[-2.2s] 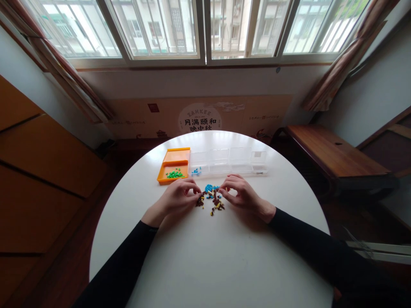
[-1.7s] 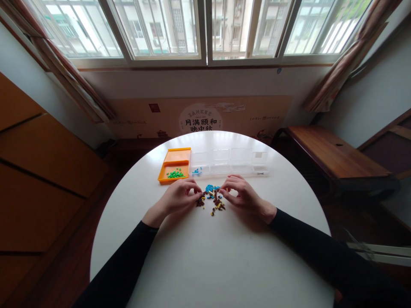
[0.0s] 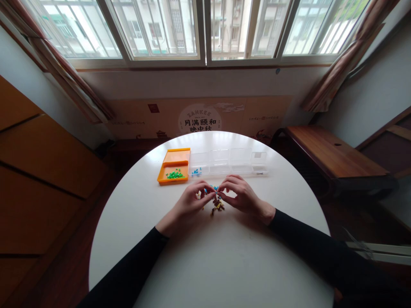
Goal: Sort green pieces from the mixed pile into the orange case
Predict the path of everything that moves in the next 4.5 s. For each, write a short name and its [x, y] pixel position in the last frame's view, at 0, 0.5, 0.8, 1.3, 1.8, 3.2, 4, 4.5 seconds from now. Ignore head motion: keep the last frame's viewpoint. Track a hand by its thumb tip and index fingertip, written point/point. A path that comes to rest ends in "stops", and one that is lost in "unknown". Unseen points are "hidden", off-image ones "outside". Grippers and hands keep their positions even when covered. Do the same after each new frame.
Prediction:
small blue piece: [216, 192] [216, 191] [215, 191] [200, 174] hidden hidden hidden hidden
left hand: [215, 194]/[215, 195] [214, 193]/[214, 194] [214, 193]/[214, 193] [199, 176]/[199, 176] [195, 176]/[195, 177] [202, 205]/[201, 203] [199, 198]/[199, 201] [200, 194]/[200, 196]

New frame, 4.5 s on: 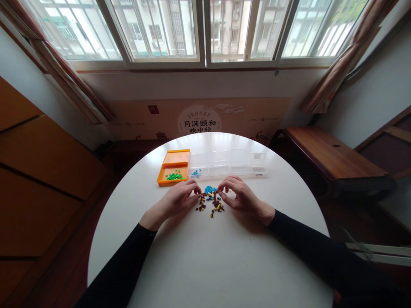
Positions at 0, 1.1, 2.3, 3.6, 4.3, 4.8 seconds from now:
small blue piece: [201, 194] [216, 192] [216, 192] [194, 172] hidden hidden
left hand: [200, 195]/[199, 197] [214, 195]/[214, 195] [214, 195]/[213, 196] [193, 173]/[194, 172] [206, 200]/[206, 201] [205, 199]/[205, 201]

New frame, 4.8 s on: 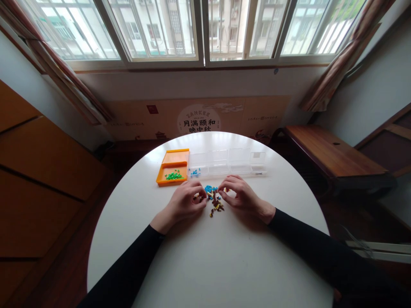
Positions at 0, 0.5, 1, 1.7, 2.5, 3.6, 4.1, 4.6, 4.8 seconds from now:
small blue piece: [207, 198] [208, 194] [214, 193] [214, 193] [206, 185] hidden hidden hidden hidden
left hand: [204, 198]/[204, 201] [207, 194]/[205, 196] [212, 194]/[211, 196] [211, 195]/[211, 195] [204, 185]/[203, 186] [208, 200]/[211, 201] [210, 197]/[208, 198] stops

